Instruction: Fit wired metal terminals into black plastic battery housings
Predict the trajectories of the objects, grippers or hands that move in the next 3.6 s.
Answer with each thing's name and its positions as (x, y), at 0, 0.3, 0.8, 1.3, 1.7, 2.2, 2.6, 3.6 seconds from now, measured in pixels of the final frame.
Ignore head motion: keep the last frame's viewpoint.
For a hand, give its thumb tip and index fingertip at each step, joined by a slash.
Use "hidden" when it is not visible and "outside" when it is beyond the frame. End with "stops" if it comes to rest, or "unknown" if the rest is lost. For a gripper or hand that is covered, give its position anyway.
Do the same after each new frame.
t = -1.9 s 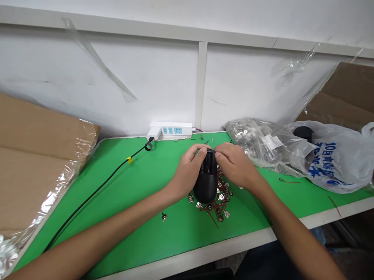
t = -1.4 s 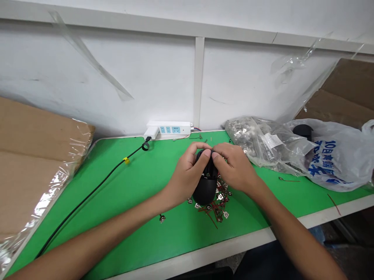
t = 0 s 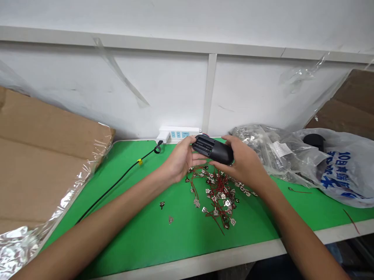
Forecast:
black plastic battery housing: (213, 149) (215, 148) (222, 133) (222, 133) (216, 136) (216, 140) (212, 142) (206, 148)
left hand: (199, 139)/(206, 141) (206, 148)/(208, 150) (216, 151)/(215, 140) (216, 156)/(217, 141) (216, 155)/(215, 144) (217, 158)/(216, 147) (206, 148)/(211, 151) (208, 162)/(208, 155)
right hand: (214, 163)/(220, 139) (225, 157)/(228, 132) (221, 158)/(218, 152) (222, 158)/(220, 154) (219, 158)/(214, 155) (219, 158)/(215, 157) (213, 157)/(213, 165) (214, 149)/(218, 166)

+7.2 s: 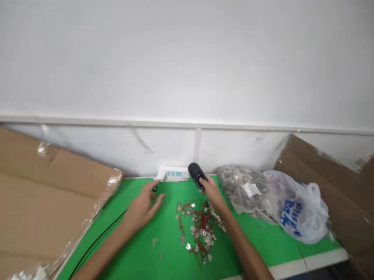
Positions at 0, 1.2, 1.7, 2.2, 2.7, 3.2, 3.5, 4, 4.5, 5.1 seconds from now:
black plastic battery housing: (198, 177) (187, 191) (179, 190) (173, 188) (175, 193) (179, 196) (182, 200) (184, 201) stops
metal terminal with red wire: hidden (196, 193) (189, 198) (184, 196) (181, 205) (188, 196) (189, 196) (188, 200) stops
left hand: (169, 197)/(167, 181) (186, 196)/(187, 187) (185, 190)/(184, 188) (178, 191)/(180, 188) (183, 195)/(183, 192) (174, 184)/(188, 194) (178, 188)/(191, 197) (181, 191)/(190, 195) (182, 192)/(190, 196) (183, 193)/(190, 198)
right hand: (200, 181)/(200, 181) (198, 189)/(197, 192) (191, 199)/(193, 198) (188, 201)/(191, 200) (186, 209)/(186, 207) (194, 200)/(189, 198) (193, 201)/(190, 198) (190, 205)/(186, 202) stops

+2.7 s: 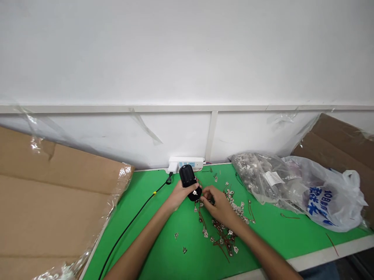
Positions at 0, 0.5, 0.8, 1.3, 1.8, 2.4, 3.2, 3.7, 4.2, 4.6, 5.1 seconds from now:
black plastic battery housing: (190, 182) (194, 185) (198, 189) (200, 190) (200, 190) (202, 191) (202, 193) stops
metal terminal with red wire: (198, 194) (205, 185) (206, 186) (205, 189) stops
left hand: (200, 184)/(198, 181) (188, 174)/(203, 182) (193, 177)/(206, 185) (197, 180)/(205, 183) (197, 181)/(205, 184) (199, 182)/(205, 186) (204, 189)/(206, 186) (205, 195)/(208, 185) (205, 194)/(207, 182) stops
right hand: (203, 198)/(203, 196) (212, 190)/(207, 187) (211, 190)/(207, 188) (208, 194)/(204, 192) (209, 194)/(205, 192) (209, 194)/(204, 192) (207, 195)/(205, 189) (208, 197)/(204, 192) stops

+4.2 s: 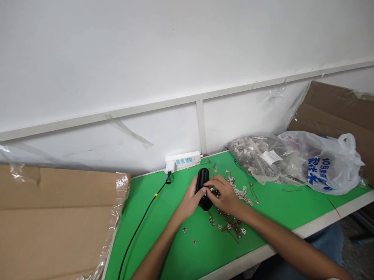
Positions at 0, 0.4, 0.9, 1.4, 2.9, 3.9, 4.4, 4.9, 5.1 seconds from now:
black plastic battery housing: (203, 189) (203, 189) (204, 187) (203, 186) (204, 184) (205, 185) (204, 185) (207, 181) (207, 181)
metal terminal with red wire: (205, 184) (205, 185) (205, 183) (205, 179) (206, 182) (206, 176) (205, 178) (210, 177) (210, 177)
left hand: (206, 187)/(206, 174) (205, 187)/(205, 174) (205, 186)/(205, 175) (204, 187)/(203, 173) (197, 182)/(202, 173) (200, 183)/(205, 174) (201, 184)/(206, 175) (210, 189)/(206, 176) (210, 189)/(205, 178)
right hand: (207, 189)/(204, 186) (208, 189)/(204, 187) (208, 188)/(204, 186) (208, 188)/(204, 188) (210, 186)/(206, 184) (210, 187)/(206, 184) (209, 188)/(203, 185) (212, 178)/(210, 178) (212, 179)/(210, 179)

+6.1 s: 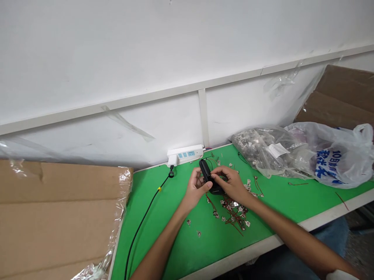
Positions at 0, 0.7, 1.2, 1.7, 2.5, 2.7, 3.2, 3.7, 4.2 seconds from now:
left hand: (212, 183)/(207, 173) (203, 178)/(208, 169) (203, 177)/(209, 168) (206, 179)/(204, 165) (215, 191)/(207, 167) (215, 189)/(208, 167) (212, 186)/(208, 166) (208, 184)/(208, 169) (204, 188)/(206, 174)
right hand: (213, 175)/(211, 175) (213, 181)/(209, 179) (214, 182)/(209, 181) (212, 179)/(209, 178) (214, 180)/(214, 183) (214, 179)/(214, 183) (214, 173)/(214, 182) (213, 184)/(207, 176) (228, 175)/(221, 165)

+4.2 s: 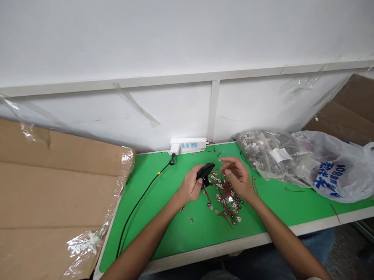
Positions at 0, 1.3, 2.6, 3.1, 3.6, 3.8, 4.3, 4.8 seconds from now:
black plastic battery housing: (205, 172) (213, 181) (211, 182) (212, 188) (215, 190) (215, 190) (215, 184) (212, 175)
left hand: (201, 179)/(205, 167) (212, 188)/(211, 178) (212, 192)/(214, 177) (215, 199)/(211, 179) (215, 202)/(217, 180) (215, 203)/(217, 180) (215, 192)/(217, 176) (212, 180)/(212, 168)
right hand: (227, 171)/(222, 160) (212, 188)/(211, 173) (214, 189)/(213, 171) (224, 190)/(207, 170) (226, 197)/(211, 168) (225, 197)/(211, 168) (225, 192)/(213, 166) (222, 178)/(210, 164)

